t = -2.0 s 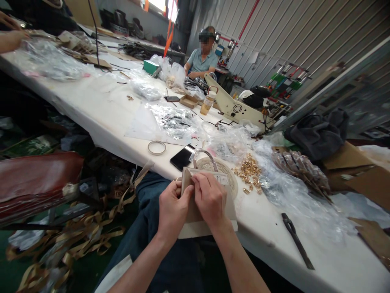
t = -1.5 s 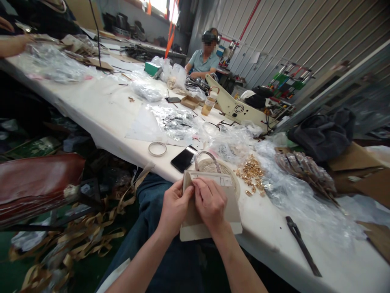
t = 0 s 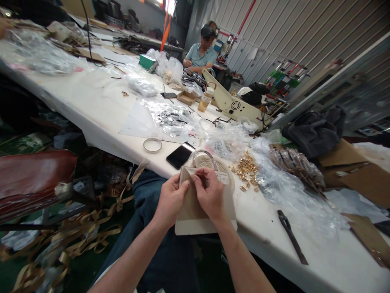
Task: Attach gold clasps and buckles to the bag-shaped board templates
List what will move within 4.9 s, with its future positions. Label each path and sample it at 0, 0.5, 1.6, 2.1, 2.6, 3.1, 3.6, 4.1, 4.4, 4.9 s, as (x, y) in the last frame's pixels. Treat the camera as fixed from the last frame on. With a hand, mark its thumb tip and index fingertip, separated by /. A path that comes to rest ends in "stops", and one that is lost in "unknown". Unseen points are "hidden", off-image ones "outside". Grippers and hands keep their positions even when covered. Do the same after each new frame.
beige bag-shaped panel with handle: (205, 201) (205, 200) (209, 201) (210, 199) (209, 203) (212, 206) (231, 228) (214, 182) (213, 182) (212, 186)
left hand: (194, 180)/(192, 174) (194, 181)/(193, 175) (199, 179)/(196, 172) (197, 178)/(196, 173) (189, 176)/(188, 175) (192, 178)/(188, 175) (206, 189)/(204, 184) (210, 152)/(205, 155) (210, 152)/(206, 153) (202, 153)/(199, 156)
right hand: (197, 176)/(197, 173) (197, 179)/(191, 178) (226, 176)/(223, 172) (229, 177)/(227, 174) (249, 177)/(233, 168) (245, 203)/(245, 176) (268, 214)/(266, 191) (235, 173)/(234, 165) (234, 175)/(232, 166) (233, 175)/(229, 169)

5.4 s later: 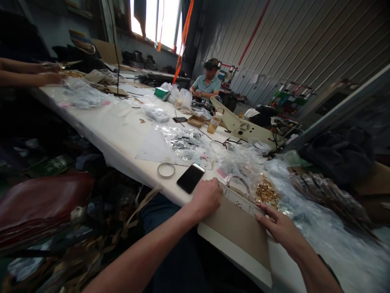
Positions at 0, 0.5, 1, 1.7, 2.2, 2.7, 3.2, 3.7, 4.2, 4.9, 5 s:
left hand: (220, 188)/(218, 189) (218, 188)/(214, 189) (221, 188)/(214, 191) (222, 189)/(214, 192) (220, 192)/(212, 195) (220, 190)/(216, 189) (221, 191)/(223, 185) stops
right hand: (256, 213)/(253, 206) (255, 213)/(252, 206) (260, 214)/(254, 207) (263, 215)/(258, 209) (262, 216)/(255, 209) (257, 214)/(253, 206) (259, 214)/(254, 204) (257, 212)/(254, 203) (260, 211)/(258, 201) (225, 199)/(223, 194) (224, 199)/(222, 194)

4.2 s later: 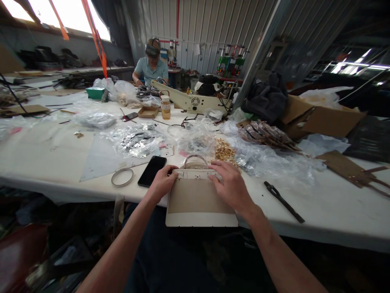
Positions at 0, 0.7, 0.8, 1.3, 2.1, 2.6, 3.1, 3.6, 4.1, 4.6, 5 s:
right hand: (211, 175)/(206, 168) (182, 180)/(179, 176) (181, 180)/(179, 176) (180, 179)/(180, 180) (179, 175)/(175, 176) (179, 175)/(175, 174) (178, 175)/(175, 176) (179, 178)/(174, 180) (185, 189)/(175, 186) (186, 188)/(175, 185) (187, 188)/(178, 186)

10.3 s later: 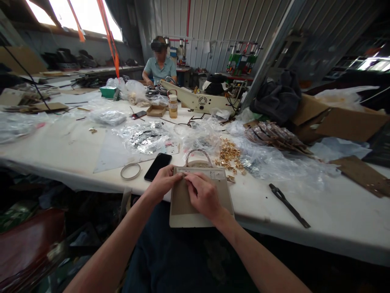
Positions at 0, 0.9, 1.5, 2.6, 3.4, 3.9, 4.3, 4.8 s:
left hand: (187, 174)/(184, 174) (185, 176)/(181, 176) (184, 177)/(180, 174) (184, 176)/(181, 182) (184, 177)/(180, 181) (185, 175)/(182, 178) (185, 177)/(183, 180) (184, 172)/(182, 176)
right hand: (191, 182)/(183, 179) (186, 174)/(182, 172) (187, 175)/(182, 173) (185, 176)/(182, 177) (185, 174)/(186, 179) (185, 172)/(189, 176) (186, 173)/(188, 177) (186, 171)/(184, 171)

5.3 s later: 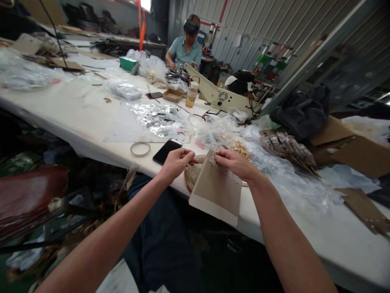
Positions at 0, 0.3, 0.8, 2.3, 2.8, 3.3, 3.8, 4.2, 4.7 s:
beige bag-shaped panel with handle: (218, 187) (215, 188) (214, 191) (211, 195) (209, 190) (215, 194) (213, 194) (209, 193) (207, 193)
left hand: (197, 153)/(195, 157) (199, 154)/(201, 160) (207, 156)/(199, 168) (199, 162)/(196, 170) (193, 157)/(192, 163) (198, 161)/(194, 167) (199, 161)/(196, 167) stops
right hand: (213, 158)/(212, 161) (208, 159)/(210, 162) (209, 160)/(210, 163) (230, 175)/(230, 169) (224, 169)/(222, 162) (227, 172)/(225, 165) stops

